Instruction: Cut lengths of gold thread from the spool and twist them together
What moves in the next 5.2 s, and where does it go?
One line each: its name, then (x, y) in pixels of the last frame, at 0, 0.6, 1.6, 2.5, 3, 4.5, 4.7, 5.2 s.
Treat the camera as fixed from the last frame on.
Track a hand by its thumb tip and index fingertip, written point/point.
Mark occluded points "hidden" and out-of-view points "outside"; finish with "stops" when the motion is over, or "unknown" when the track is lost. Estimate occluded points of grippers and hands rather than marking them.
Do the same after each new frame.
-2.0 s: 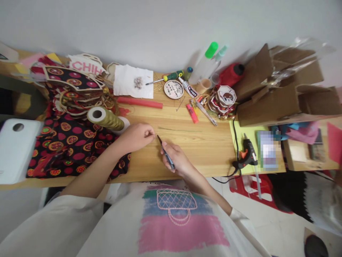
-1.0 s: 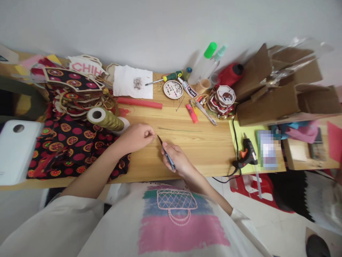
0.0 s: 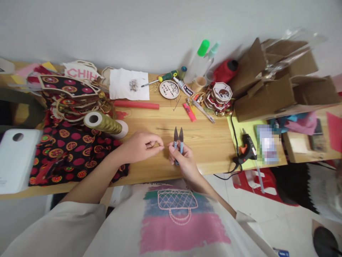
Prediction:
blue-handled thread snips: (178, 145) (186, 141) (210, 136) (215, 136) (223, 139) (165, 156) stops
strand of gold thread: (166, 146) (169, 146) (177, 139) (180, 138) (181, 139) (155, 138) stops
left hand: (161, 147)/(160, 150) (159, 145)/(158, 148) (150, 140)/(150, 143) stops
right hand: (171, 147)/(170, 148) (176, 144)/(179, 150) (203, 139)/(205, 142) (217, 131)/(210, 139) (232, 131)/(219, 136) (160, 142)/(161, 156) stops

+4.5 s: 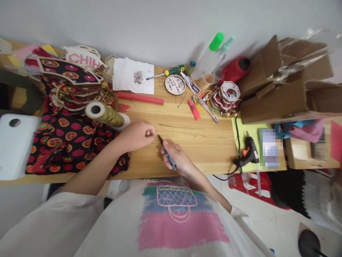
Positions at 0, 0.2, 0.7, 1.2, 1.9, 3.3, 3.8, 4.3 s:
blue-handled thread snips: (167, 153) (167, 154) (167, 153) (167, 153) hidden (198, 146) (197, 143) (198, 142)
left hand: (152, 136)/(152, 139) (152, 136)/(152, 139) (152, 136)/(152, 139) (152, 136)/(152, 139) (162, 151)/(158, 138) (164, 148)/(161, 134) (165, 146)/(161, 132) (165, 146)/(162, 131)

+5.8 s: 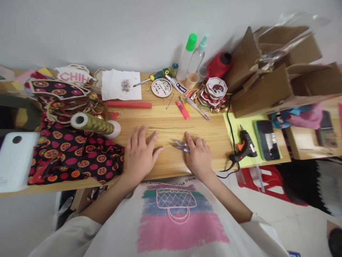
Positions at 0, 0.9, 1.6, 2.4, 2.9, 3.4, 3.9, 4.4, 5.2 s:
blue-handled thread snips: (182, 146) (181, 141) (186, 143) (187, 143) (196, 143) (188, 143) (190, 143) (202, 141) (196, 141)
strand of gold thread: hidden hidden hidden hidden hidden (174, 154) (176, 155) (179, 147) (169, 135)
left hand: (161, 148)/(157, 133) (162, 145)/(157, 130) (146, 145)/(146, 146) (134, 144)/(131, 147) (164, 154)/(159, 163) (171, 158)/(166, 165) (173, 158)/(168, 164) (164, 149)/(161, 153) (150, 138)/(150, 141)
right hand: (188, 147)/(186, 133) (188, 143)/(186, 129) (191, 143)/(188, 140) (191, 144)/(188, 142) (189, 143)/(183, 145) (181, 147)/(178, 154) (181, 150)/(182, 155) (193, 147)/(195, 151) (194, 144)/(189, 140)

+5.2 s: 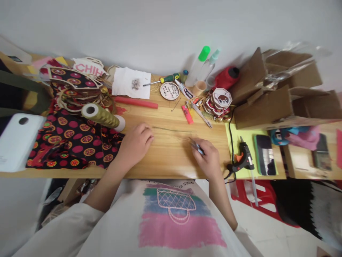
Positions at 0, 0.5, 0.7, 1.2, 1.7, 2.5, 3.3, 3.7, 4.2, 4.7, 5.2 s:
blue-handled thread snips: (197, 146) (193, 147) (193, 146) (192, 145) (195, 143) (200, 138) (206, 135) (222, 138) (175, 154) (160, 151) (157, 145)
left hand: (153, 137)/(153, 140) (157, 146)/(157, 148) (157, 146)/(158, 147) (157, 146)/(158, 147) (157, 146)/(158, 147) (146, 130)/(145, 133) stops
right hand: (195, 149)/(190, 145) (194, 150)/(188, 144) (195, 149)/(190, 142) (195, 149)/(189, 143) (197, 147)/(192, 141) (201, 142)/(199, 140) (202, 135)/(203, 143) (227, 134)/(212, 136) (176, 145)/(169, 155) (156, 138)/(155, 153) (154, 132)/(152, 148)

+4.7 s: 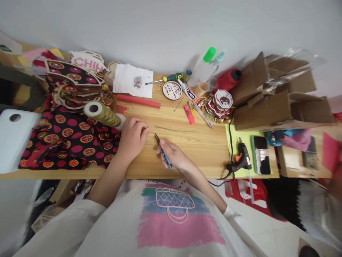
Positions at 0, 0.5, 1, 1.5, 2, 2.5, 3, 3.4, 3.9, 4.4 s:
blue-handled thread snips: (164, 151) (160, 146) (160, 146) (160, 146) (160, 146) (160, 146) (160, 146) (160, 146) (172, 144) (182, 142)
strand of gold thread: hidden hidden hidden hidden hidden hidden hidden hidden (159, 138) (168, 144)
left hand: (147, 128)/(146, 131) (147, 128)/(147, 131) (147, 129)/(147, 131) (147, 129)/(147, 131) (147, 129)/(146, 131) (147, 129)/(147, 131) (147, 129)/(147, 131) (147, 129)/(146, 131) (151, 133)/(151, 135) (161, 144)/(162, 146)
right hand: (159, 138)/(158, 153) (157, 132)/(155, 148) (157, 133)/(155, 147) (157, 134)/(155, 147) (156, 135)/(155, 147) (156, 135)/(155, 147) (156, 135)/(156, 148) (155, 133)/(155, 148) (177, 135)/(165, 144) (172, 145)/(170, 145)

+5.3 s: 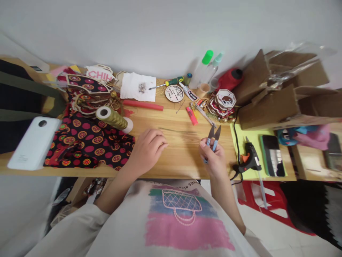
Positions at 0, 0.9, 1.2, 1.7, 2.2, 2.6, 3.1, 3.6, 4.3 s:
blue-handled thread snips: (212, 141) (219, 141) (228, 143) (229, 143) (235, 144) (239, 145) (241, 150) (222, 147) (217, 147)
spool of gold thread: (114, 119) (119, 119) (121, 121) (116, 119) (110, 117) (107, 115) (114, 118) stops
strand of gold thread: (183, 145) (179, 139) (184, 140) (184, 139) (185, 138) (185, 136) (191, 141) (198, 149) (199, 150)
left hand: (165, 144)/(165, 146) (149, 133)/(149, 135) (149, 134)/(149, 136) (146, 133)/(146, 134) (143, 128)/(143, 129) (141, 125)/(141, 124) (157, 137)/(162, 135) (186, 148)/(186, 152) (193, 148)/(193, 152)
right hand: (201, 142)/(202, 145) (209, 142)/(209, 145) (216, 144)/(217, 147) (221, 144)/(222, 145) (227, 144)/(229, 146) (230, 145)/(231, 147) (223, 149)/(224, 151) (207, 150)/(207, 152) (204, 150)/(205, 152)

